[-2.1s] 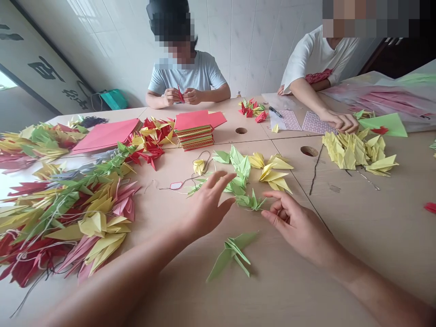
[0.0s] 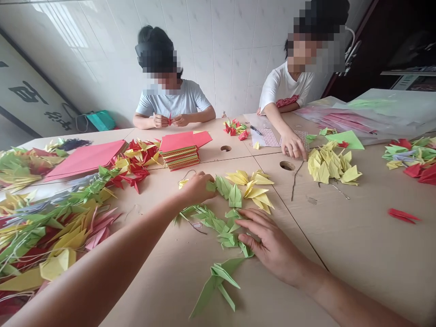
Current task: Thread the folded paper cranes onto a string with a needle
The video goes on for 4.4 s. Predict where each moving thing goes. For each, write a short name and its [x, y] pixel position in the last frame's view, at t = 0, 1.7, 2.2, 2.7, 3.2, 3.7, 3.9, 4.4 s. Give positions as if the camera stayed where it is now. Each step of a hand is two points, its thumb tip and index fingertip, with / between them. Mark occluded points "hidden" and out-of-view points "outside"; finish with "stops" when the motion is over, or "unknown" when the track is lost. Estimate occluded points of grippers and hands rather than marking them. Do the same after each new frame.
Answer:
string of large green paper cranes: [228, 193] [173, 251] outside outside outside outside outside outside
left hand: [216, 190]/[213, 183] [122, 241]/[133, 219] outside outside outside/[114, 307] outside outside outside/[185, 318]

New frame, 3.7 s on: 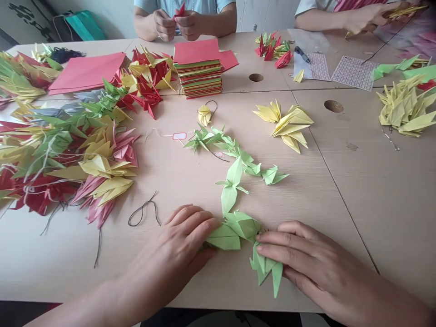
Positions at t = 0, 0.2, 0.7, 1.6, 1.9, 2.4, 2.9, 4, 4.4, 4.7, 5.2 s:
string of large green paper cranes: [240, 233] [237, 232] [242, 228] [233, 206] [232, 199] [232, 200] [232, 199] [233, 210] [236, 209] [238, 211] [240, 208]
left hand: [214, 246]/[224, 226] [202, 237]/[214, 222] [204, 235]/[208, 213] [197, 193]/[192, 199] [198, 186]/[197, 195] [192, 187]/[188, 189] [198, 195]/[195, 171] [176, 192]/[192, 182] [189, 190]/[193, 172] [209, 214]/[213, 192] [185, 192]/[198, 188]
right hand: [291, 259]/[256, 254] [284, 256]/[256, 254] [292, 313]/[268, 229] [256, 209]/[256, 207] [255, 206]/[247, 194] [257, 201]/[250, 192] [254, 202]/[245, 191] [259, 206]/[248, 204] [259, 205]/[245, 194] [258, 206]/[244, 194] [262, 206]/[249, 198]

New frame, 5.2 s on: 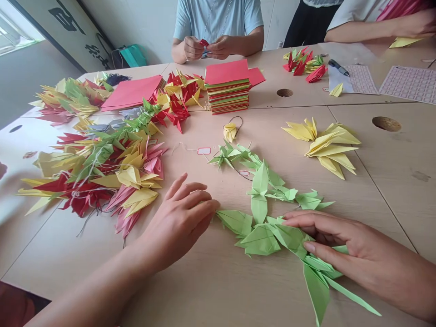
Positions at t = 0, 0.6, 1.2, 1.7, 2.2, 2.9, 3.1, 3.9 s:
string of large green paper cranes: [271, 239] [273, 238] [278, 236] [276, 236] [277, 235] [281, 240] [275, 237] [266, 229]
left hand: [209, 211]/[222, 208] [221, 223]/[229, 228] [245, 246]/[254, 230] [256, 259]/[268, 228] [264, 239]/[277, 229] [270, 249]/[281, 245] [272, 250]/[282, 245] [253, 244]/[271, 222]
right hand: [299, 241]/[280, 226] [298, 238]/[276, 224] [333, 254]/[302, 215] [314, 265]/[306, 259] [322, 251]/[325, 268] [297, 277]/[286, 251] [294, 283]/[271, 231] [303, 246]/[283, 236]

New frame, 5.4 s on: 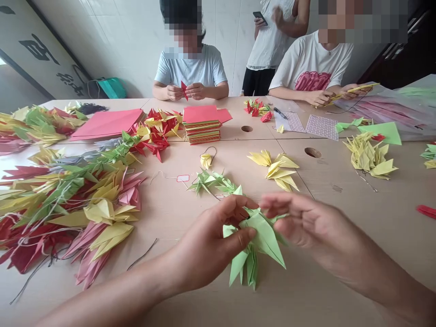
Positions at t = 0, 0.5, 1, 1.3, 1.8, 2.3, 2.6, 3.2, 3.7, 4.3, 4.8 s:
string of large green paper cranes: [253, 242] [256, 237] [257, 242] [254, 239] [256, 242] [259, 244] [260, 244] [258, 238] [262, 245] [257, 241] [256, 245]
left hand: [256, 231]/[258, 213] [257, 244]/[262, 217] [260, 232]/[252, 228] [265, 229]/[250, 221] [264, 233]/[247, 225] [263, 238]/[250, 229] [266, 239]/[255, 233] [255, 219]/[245, 219] [271, 242]/[257, 236] [259, 224]/[249, 220] [264, 228]/[254, 229]
right hand: [274, 226]/[267, 214] [273, 219]/[267, 223] [268, 213]/[268, 220] [265, 220]/[253, 215] [272, 226]/[252, 220] [274, 225]/[272, 245] [277, 218]/[262, 227] [286, 211]/[270, 214] [283, 217]/[270, 212] [265, 244]/[259, 221] [269, 238]/[256, 225]

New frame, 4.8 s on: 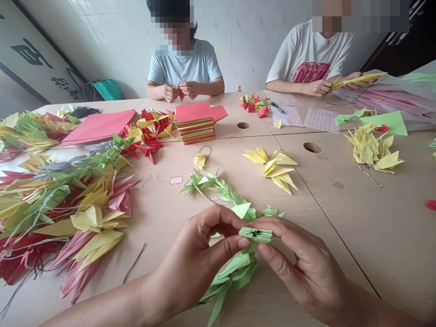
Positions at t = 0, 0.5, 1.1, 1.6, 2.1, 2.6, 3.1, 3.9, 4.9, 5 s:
string of large green paper cranes: [245, 254] [244, 251] [254, 232] [256, 241] [253, 238] [247, 249] [247, 247] [246, 247] [252, 236] [253, 236]
left hand: [254, 235]/[244, 236] [252, 242]/[243, 232] [260, 272]/[251, 242] [246, 252]/[252, 243] [245, 243]/[252, 242] [235, 219]/[231, 205] [238, 226]/[233, 210] [246, 231]/[240, 234] [246, 241]/[249, 228] [248, 242]/[249, 235]
right hand: [260, 245]/[247, 232] [259, 234]/[255, 243] [273, 212]/[273, 234] [279, 204]/[271, 216] [262, 230]/[256, 221] [272, 211]/[267, 230] [272, 207]/[266, 227] [267, 237]/[241, 237] [269, 210]/[266, 232] [269, 212]/[264, 227]

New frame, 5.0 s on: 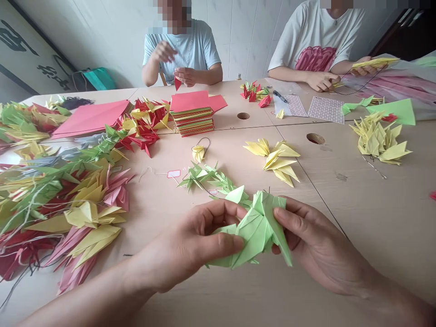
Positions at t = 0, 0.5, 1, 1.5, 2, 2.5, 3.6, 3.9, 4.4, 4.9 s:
string of large green paper cranes: [255, 233] [255, 246] [259, 261] [266, 223] [267, 242] [251, 238] [247, 235] [253, 238] [256, 227] [245, 218]
left hand: [250, 239]/[251, 231] [258, 233]/[246, 250] [256, 241]/[243, 250] [224, 221]/[223, 232] [269, 268]/[258, 256] [253, 254]/[240, 231] [247, 248]/[251, 216] [248, 249]/[257, 221] [253, 233]/[245, 209] [227, 205]/[231, 197]
right hand: [272, 207]/[266, 223] [275, 222]/[265, 239] [290, 254]/[268, 227] [268, 233]/[270, 205] [274, 283]/[279, 236] [261, 272]/[258, 236] [266, 260]/[240, 207] [249, 251]/[239, 225] [283, 205]/[276, 228] [292, 197]/[276, 199]

